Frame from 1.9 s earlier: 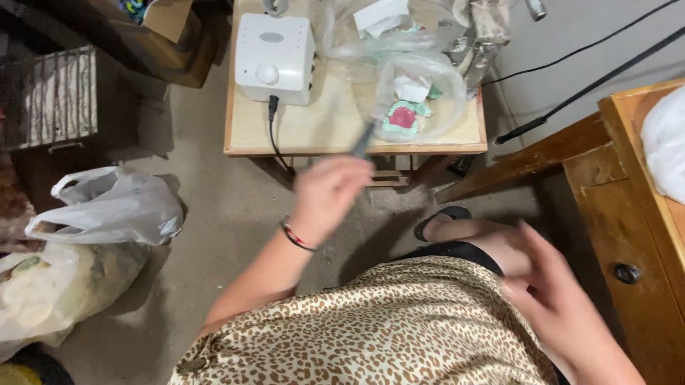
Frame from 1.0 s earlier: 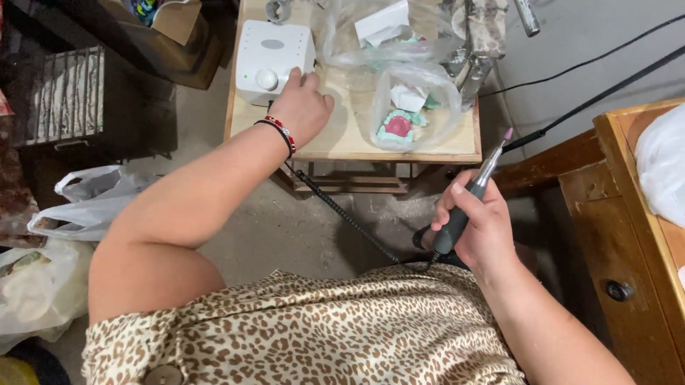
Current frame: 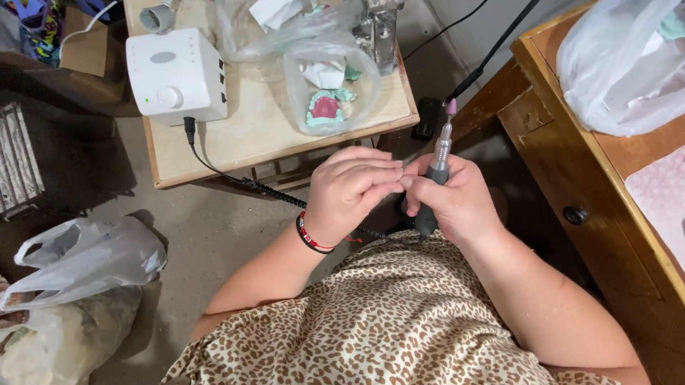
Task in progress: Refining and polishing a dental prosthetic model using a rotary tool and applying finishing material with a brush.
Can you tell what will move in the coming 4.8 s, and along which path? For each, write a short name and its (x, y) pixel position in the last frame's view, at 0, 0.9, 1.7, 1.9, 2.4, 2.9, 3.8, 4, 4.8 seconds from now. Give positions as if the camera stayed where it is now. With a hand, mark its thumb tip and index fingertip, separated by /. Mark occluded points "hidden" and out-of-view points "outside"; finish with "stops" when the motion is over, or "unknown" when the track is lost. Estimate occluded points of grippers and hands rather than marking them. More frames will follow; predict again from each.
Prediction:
rotary handpiece with pink bit: (437, 174) (447, 197) (429, 203) stops
left hand: (403, 181)/(403, 173) (401, 181)/(396, 185) (412, 210)/(403, 204) (413, 212)/(402, 206) (412, 210)/(400, 206) (411, 205)/(400, 203) stops
right hand: (404, 181)/(407, 178) (413, 199)/(410, 181) (398, 219)/(425, 206) (399, 221)/(422, 207) (402, 217)/(421, 207) (402, 215)/(422, 205) stops

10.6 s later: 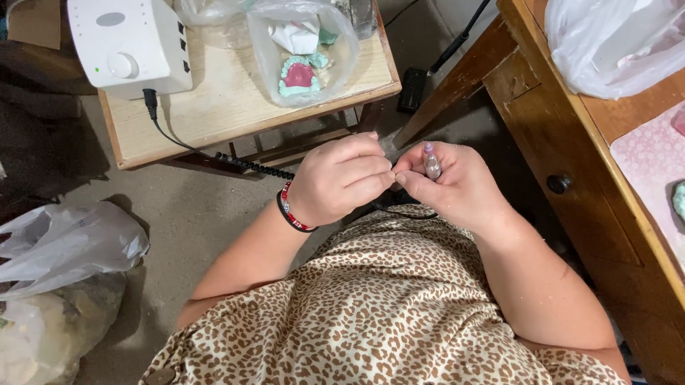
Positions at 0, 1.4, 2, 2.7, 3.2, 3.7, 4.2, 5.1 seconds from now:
rotary handpiece with pink bit: (432, 169) (440, 172) (439, 188) (422, 180) (417, 185) (417, 182) stops
left hand: (397, 172)/(389, 178) (391, 167)/(394, 171) (390, 158)/(388, 161) (391, 172)/(384, 171) (401, 192)/(391, 186) (397, 185)/(390, 182) (397, 180)/(388, 178) (395, 183)/(385, 179)
right hand: (399, 177)/(400, 173) (397, 170)/(399, 165) (399, 175)/(395, 156) (389, 190)/(402, 177) (385, 200)/(409, 189) (390, 192)/(411, 179) (391, 190)/(416, 176) (388, 191)/(417, 177)

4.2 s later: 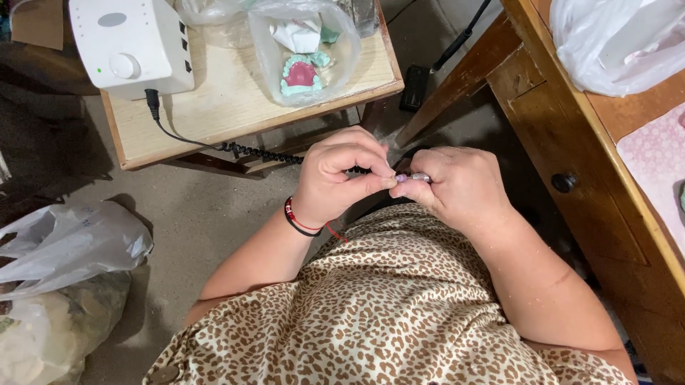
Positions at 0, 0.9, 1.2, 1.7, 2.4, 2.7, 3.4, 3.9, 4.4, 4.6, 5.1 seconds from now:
rotary handpiece with pink bit: (421, 178) (419, 178) (418, 178) (418, 177) (417, 175) (417, 174) (428, 170) (437, 170) (431, 169) (428, 169) (423, 149)
left hand: (397, 179)/(388, 177) (396, 182)/(385, 179) (400, 183)/(389, 179) (399, 179)/(391, 177) (397, 175)/(388, 174) (395, 175)/(387, 176) (396, 170)/(390, 170) (395, 165)/(389, 172) (390, 168)/(385, 171) (389, 169)/(387, 171) (301, 126)/(300, 129)
right hand: (392, 189)/(417, 175) (389, 191)/(418, 176) (389, 191)/(416, 176) (391, 189)/(414, 177) (392, 185)/(413, 172) (391, 184)/(417, 172) (397, 173)/(410, 173) (401, 173)/(401, 170) (400, 174)/(400, 174) (400, 171)/(400, 173) (412, 153)/(407, 149)

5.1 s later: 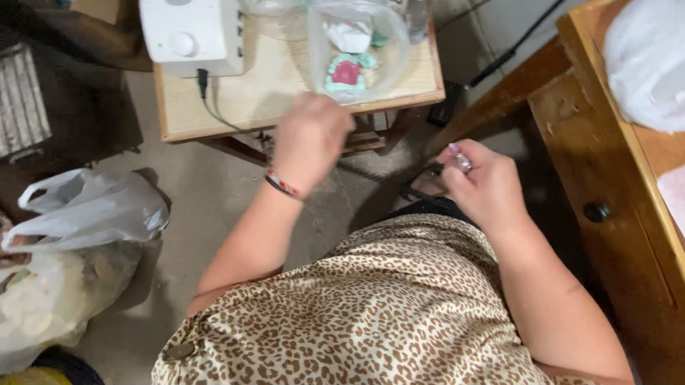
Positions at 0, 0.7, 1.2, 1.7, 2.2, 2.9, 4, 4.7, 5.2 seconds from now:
rotary handpiece with pink bit: (460, 161) (477, 155) (466, 173) (290, 89) (251, 69) (243, 83) hidden hidden hidden
left hand: (343, 122)/(341, 125) (231, 50)/(216, 3) (297, 87)/(251, 13) (296, 121)/(283, 80) (253, 99)/(243, 66) (304, 104)/(301, 91) (301, 74)/(293, 82) outside outside
right hand: (449, 164)/(444, 160) (448, 153)/(452, 156) (443, 144)/(443, 136) (446, 150)/(446, 143) (456, 172)/(458, 104) (448, 174)/(445, 143) outside outside outside

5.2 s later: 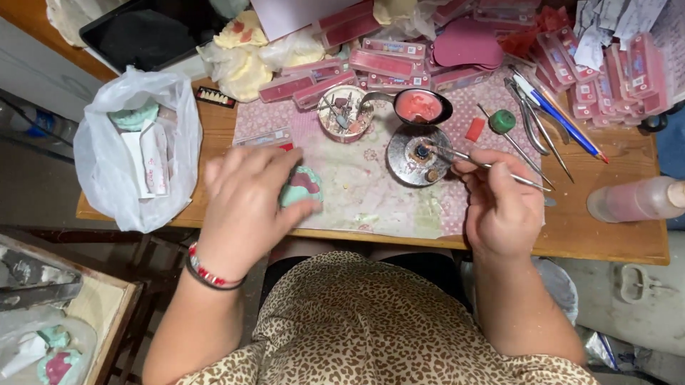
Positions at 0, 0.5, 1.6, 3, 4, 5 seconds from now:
green dental model with pink wax: (301, 187) (302, 188) (355, 167) (349, 176) (349, 177) (298, 160)
metal wax spatula: (490, 168) (486, 166) (488, 142) (445, 200) (447, 206) (473, 165)
left hand: (311, 204)/(302, 159) (311, 214)/(293, 161) (380, 201)/(359, 135) (366, 211)/(358, 140) (367, 212)/(359, 142) (331, 184)/(287, 133)
right hand: (496, 166)/(478, 155) (498, 167)/(477, 156) (505, 140)/(491, 140) (454, 208)/(444, 202) (452, 212)/(443, 207) (486, 170)/(479, 166)

